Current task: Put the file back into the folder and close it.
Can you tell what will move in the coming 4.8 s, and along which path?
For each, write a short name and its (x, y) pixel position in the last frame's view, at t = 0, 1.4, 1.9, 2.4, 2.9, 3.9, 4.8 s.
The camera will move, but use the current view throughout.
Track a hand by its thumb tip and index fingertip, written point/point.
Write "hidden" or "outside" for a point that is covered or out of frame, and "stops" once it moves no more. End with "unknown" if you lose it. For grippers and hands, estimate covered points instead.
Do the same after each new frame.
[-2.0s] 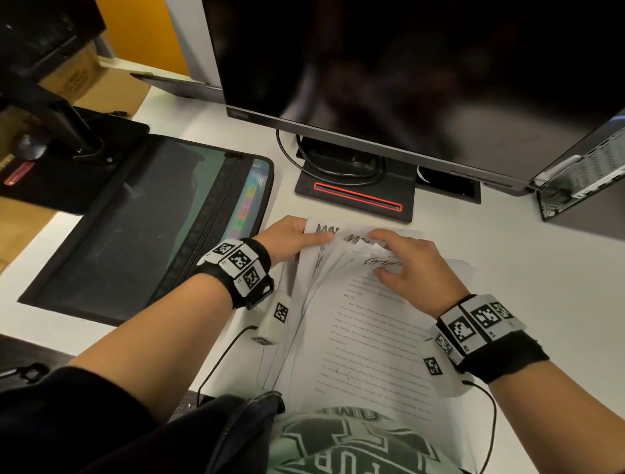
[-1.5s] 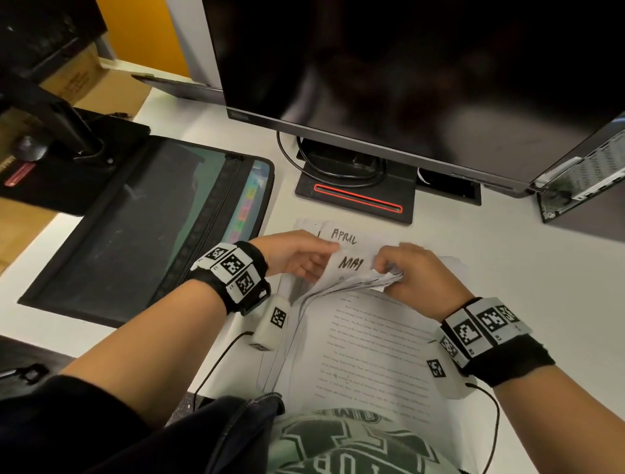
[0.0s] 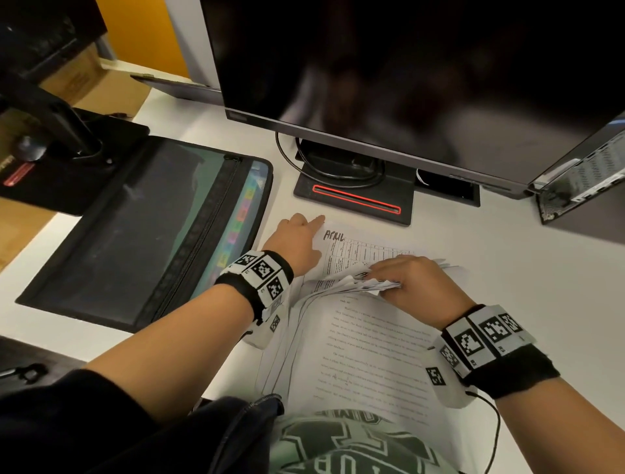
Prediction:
black accordion folder with colored tabs: (159, 232) (159, 232) (159, 232) (159, 232) (159, 232) (159, 232) (150, 249)
printed sheets labeled April: (352, 254) (349, 249) (318, 232) (218, 179) (187, 215) (317, 294) (266, 305)
paper stack with September top sheet: (369, 342) (370, 342) (366, 335) (342, 312) stops
left hand: (317, 248)/(320, 212) (326, 259)/(318, 259) (293, 195)/(290, 188) (170, 108)/(172, 97) (198, 148)/(208, 146) (224, 295)/(234, 290) (173, 271)/(209, 271)
right hand: (378, 293)/(360, 281) (373, 275)/(361, 269) (356, 260)/(352, 261) (347, 249)/(351, 214) (303, 218)/(305, 194) (386, 301)/(398, 304) (362, 301)/(369, 292)

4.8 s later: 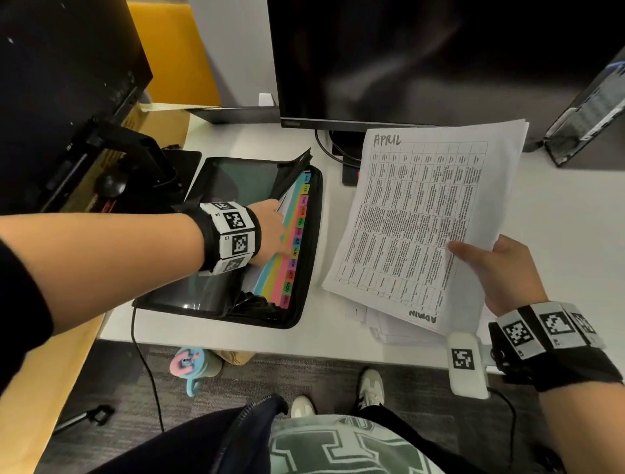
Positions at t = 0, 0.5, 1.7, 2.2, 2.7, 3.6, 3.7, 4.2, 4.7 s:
black accordion folder with colored tabs: (249, 244) (240, 249) (234, 257) (236, 254) (239, 249) (242, 226) stops
printed sheets labeled April: (422, 227) (413, 228) (317, 229) (281, 228) (268, 255) hidden hidden hidden hidden
paper stack with September top sheet: (395, 330) (395, 330) (395, 330) (395, 330) (395, 330) (395, 330) (395, 330) (415, 293) (416, 294)
left hand: (273, 258)/(297, 256) (274, 245)/(275, 243) (279, 219)/(249, 232) (265, 214)/(250, 225) (265, 211)/(250, 219) (330, 248)/(317, 256) (343, 241)/(329, 247) (355, 209)/(353, 205) (366, 212)/(369, 210)
right hand: (453, 239)/(455, 231) (442, 242)/(444, 232) (332, 235)/(336, 229) (265, 233)/(274, 236) (257, 245)/(255, 244) (433, 231)/(436, 195) (429, 238)/(431, 191) (436, 215)/(429, 201) (425, 225)/(416, 202)

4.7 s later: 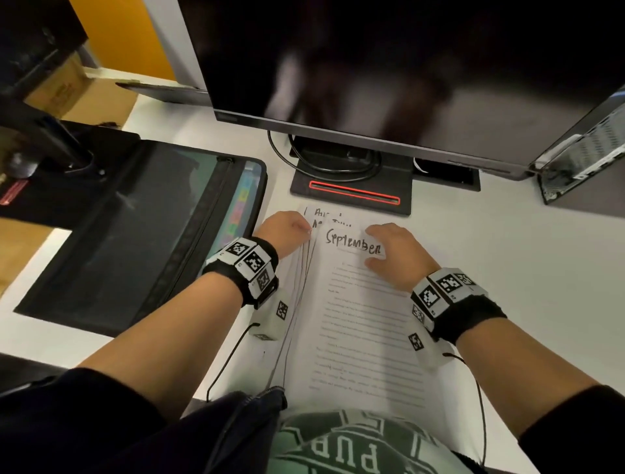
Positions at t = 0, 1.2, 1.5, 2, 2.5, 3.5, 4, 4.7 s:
left hand: (305, 233)/(310, 230) (307, 233)/(305, 213) (319, 232)/(315, 233) (311, 236)/(315, 227) (312, 237)/(317, 225) (316, 230)/(320, 227) (326, 243)/(309, 244) (323, 244)/(320, 232)
right hand: (367, 258)/(366, 228) (365, 272)/(362, 267) (362, 268)/(357, 262) (360, 261)/(359, 215) (362, 264)/(357, 254) (374, 266)/(360, 252) (375, 263)/(369, 256) (369, 260)/(368, 226)

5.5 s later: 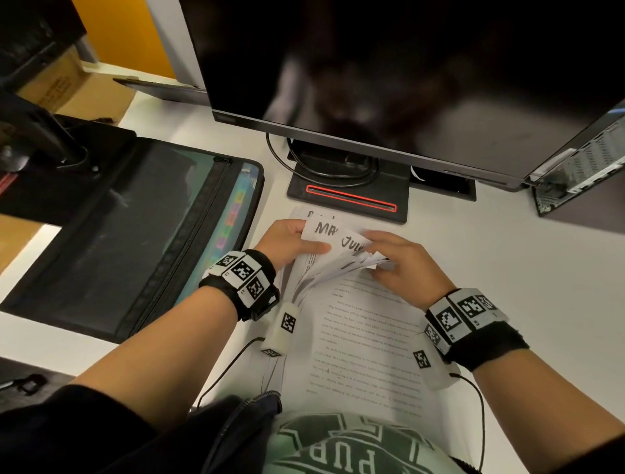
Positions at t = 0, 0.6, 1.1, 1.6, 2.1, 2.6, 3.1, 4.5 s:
black accordion folder with colored tabs: (146, 236) (146, 236) (146, 236) (146, 236) (146, 236) (146, 236) (146, 236) (124, 248)
printed sheets labeled May: (324, 239) (329, 248) (329, 248) (321, 247) (292, 229) (228, 172) (228, 244) (299, 276)
paper stack with September top sheet: (361, 334) (361, 335) (361, 337) (360, 333) (348, 327) (347, 317) (296, 377) (296, 377)
left hand: (328, 248)/(330, 235) (316, 270)/(326, 265) (297, 233)/(299, 218) (316, 260)/(307, 248) (272, 177)/(271, 173) (150, 72)/(161, 71) (188, 155)/(200, 167) (184, 223)/(196, 224)
right hand: (368, 271)/(356, 257) (366, 277)/(355, 263) (372, 279)/(356, 267) (360, 264)/(353, 258) (346, 247)/(334, 235) (331, 222)/(344, 190) (317, 222)/(311, 208) (352, 284)/(363, 278)

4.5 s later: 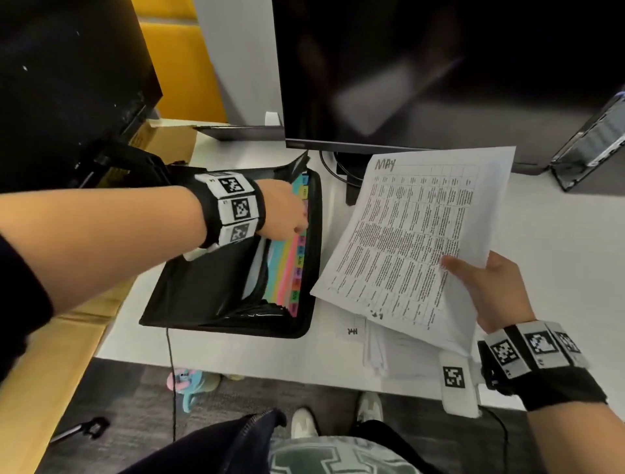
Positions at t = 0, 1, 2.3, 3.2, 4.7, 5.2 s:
printed sheets labeled May: (415, 244) (404, 240) (408, 240) (366, 231) (323, 241) (309, 246)
left hand: (292, 227)/(293, 229) (282, 259)/(303, 252) (263, 268)/(291, 251) (264, 243)/(255, 243) (275, 233)/(270, 229) (280, 233)/(278, 220)
right hand: (445, 253)/(450, 249) (435, 248)/(440, 239) (442, 249)/(445, 238) (395, 237)/(399, 232) (355, 247)/(353, 245) (328, 251)/(332, 241)

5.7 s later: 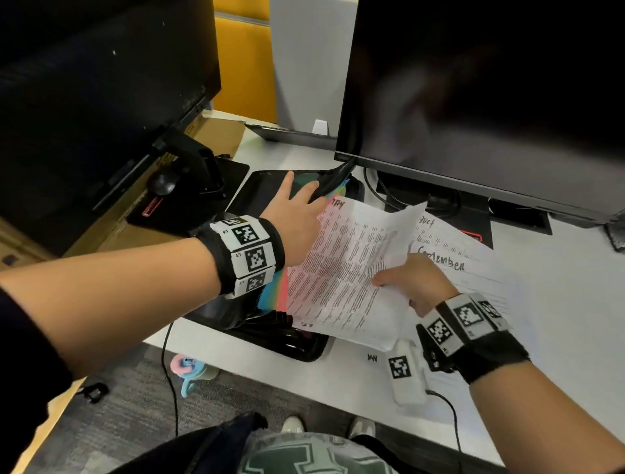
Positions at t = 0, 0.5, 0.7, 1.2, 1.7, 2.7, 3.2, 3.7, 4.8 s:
black accordion folder with colored tabs: (271, 279) (272, 274) (274, 280) (286, 273) (288, 270) (284, 276) (289, 272) (285, 264) (287, 255)
printed sheets labeled May: (350, 272) (340, 260) (346, 268) (322, 264) (320, 262) (304, 279) (308, 276) (305, 292) hidden
paper stack with September top sheet: (474, 298) (474, 298) (474, 298) (474, 298) (474, 298) (474, 298) (474, 298) (474, 298) (541, 325)
left hand: (308, 241)/(315, 232) (293, 233)/(305, 226) (299, 232)/(310, 227) (299, 241)/(310, 236) (303, 237)/(316, 231) (303, 240)/(313, 238) (301, 241)/(323, 225) (310, 251)/(327, 236) (400, 264)/(398, 253)
right hand: (370, 282)/(374, 273) (356, 263)/(359, 253) (376, 268)/(375, 252) (324, 260)/(329, 253) (310, 258)/(316, 259) (305, 249)/(307, 241) (308, 288)/(313, 282) (315, 277)/(319, 271) (455, 301)/(456, 252)

